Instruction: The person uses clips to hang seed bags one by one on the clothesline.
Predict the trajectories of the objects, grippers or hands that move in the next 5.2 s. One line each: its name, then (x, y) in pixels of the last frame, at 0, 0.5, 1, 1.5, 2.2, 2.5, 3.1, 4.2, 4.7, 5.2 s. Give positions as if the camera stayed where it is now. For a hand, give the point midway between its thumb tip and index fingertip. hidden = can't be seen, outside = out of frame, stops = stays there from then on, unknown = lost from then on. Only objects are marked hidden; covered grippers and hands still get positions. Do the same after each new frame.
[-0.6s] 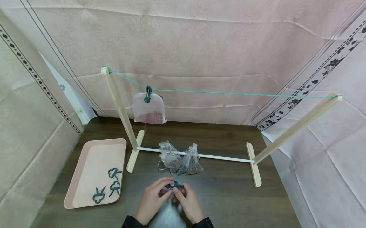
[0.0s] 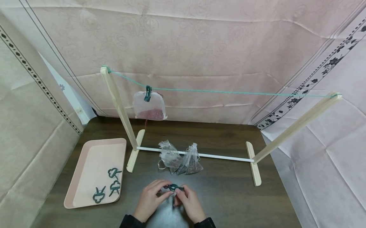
dark green plastic clip: (173, 187) (171, 188) (172, 187) (175, 186) (182, 186) (185, 187) (186, 188) (192, 181) (203, 165) (204, 153)
mesh bag of brown seeds: (171, 159) (171, 159) (171, 159) (171, 159) (171, 159) (171, 159) (171, 159) (171, 162) (170, 159) (174, 152)
left hand: (171, 189) (170, 189) (171, 188) (167, 180) (162, 160) (163, 157) (165, 159) (167, 159) (168, 153) (173, 143)
right hand: (175, 191) (175, 193) (176, 192) (180, 192) (186, 192) (189, 193) (190, 194) (196, 187) (206, 173) (207, 161)

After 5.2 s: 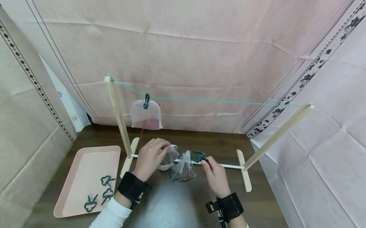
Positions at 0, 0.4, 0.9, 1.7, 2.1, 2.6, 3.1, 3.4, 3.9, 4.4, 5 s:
dark green plastic clip: (198, 156) (201, 145) (202, 132) (191, 109) (189, 104) (184, 101) (181, 103) (182, 106) (181, 110) (179, 112) (179, 112)
mesh bag of brown seeds: (170, 155) (172, 145) (175, 138) (180, 125) (177, 120) (175, 119) (175, 121) (175, 123) (176, 124) (176, 128) (178, 127)
left hand: (169, 147) (171, 136) (175, 126) (180, 108) (179, 103) (179, 102) (177, 104) (177, 107) (176, 111) (174, 114) (173, 119)
right hand: (201, 164) (204, 152) (207, 142) (197, 118) (194, 112) (190, 108) (186, 109) (187, 112) (184, 116) (185, 117) (196, 126)

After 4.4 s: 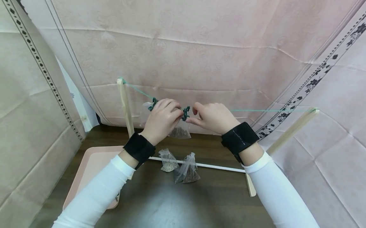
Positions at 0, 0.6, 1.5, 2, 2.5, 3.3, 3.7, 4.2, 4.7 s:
left hand: (180, 116) (180, 120) (167, 148) (148, 158) (128, 164) (112, 175) (111, 183) (114, 192) (113, 192)
right hand: (191, 118) (201, 127) (201, 147) (205, 159) (208, 168) (210, 183) (207, 186) (203, 187) (202, 188)

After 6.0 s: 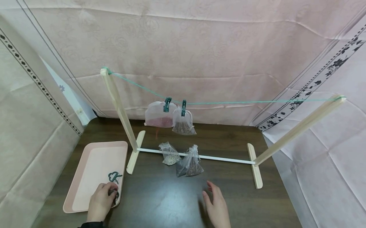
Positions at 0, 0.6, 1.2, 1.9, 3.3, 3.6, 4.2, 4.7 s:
dark green plastic clip: (115, 193) (112, 181) (142, 174) (170, 182) (175, 186) (173, 187) (171, 189) (169, 190)
left hand: (115, 190) (111, 179) (141, 171) (167, 177) (169, 184) (169, 186) (167, 188) (166, 188)
right hand: (203, 186) (204, 186) (192, 180) (173, 181) (175, 191) (174, 194) stops

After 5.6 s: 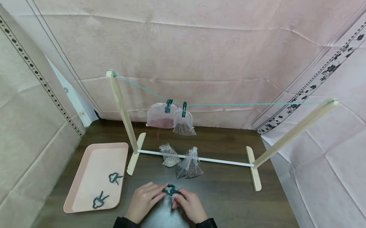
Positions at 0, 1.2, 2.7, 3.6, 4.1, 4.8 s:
dark green plastic clip: (170, 190) (184, 189) (200, 195) (202, 188) (211, 172) (223, 147)
mesh bag of pale seeds: (170, 156) (170, 156) (171, 157) (173, 171) (190, 163) (202, 151)
left hand: (165, 190) (162, 168) (167, 153) (174, 163) (186, 154) (201, 134)
right hand: (172, 198) (186, 197) (201, 202) (204, 195) (213, 180) (226, 156)

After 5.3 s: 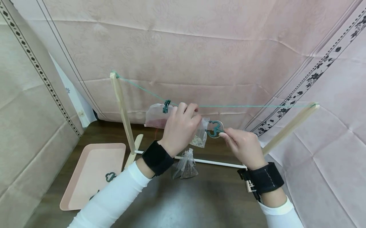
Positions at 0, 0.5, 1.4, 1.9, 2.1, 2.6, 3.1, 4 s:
dark green plastic clip: (216, 129) (211, 115) (206, 109) (202, 114) (200, 115) stops
mesh bag of pale seeds: (200, 135) (199, 128) (196, 126) (194, 130) (194, 131) (191, 132) (194, 131) (194, 128)
left hand: (197, 118) (199, 111) (199, 111) (197, 115) (195, 116) (194, 117) (193, 117) (190, 126)
right hand: (223, 138) (219, 122) (212, 114) (207, 119) (206, 121) (203, 122) (200, 120) (204, 136)

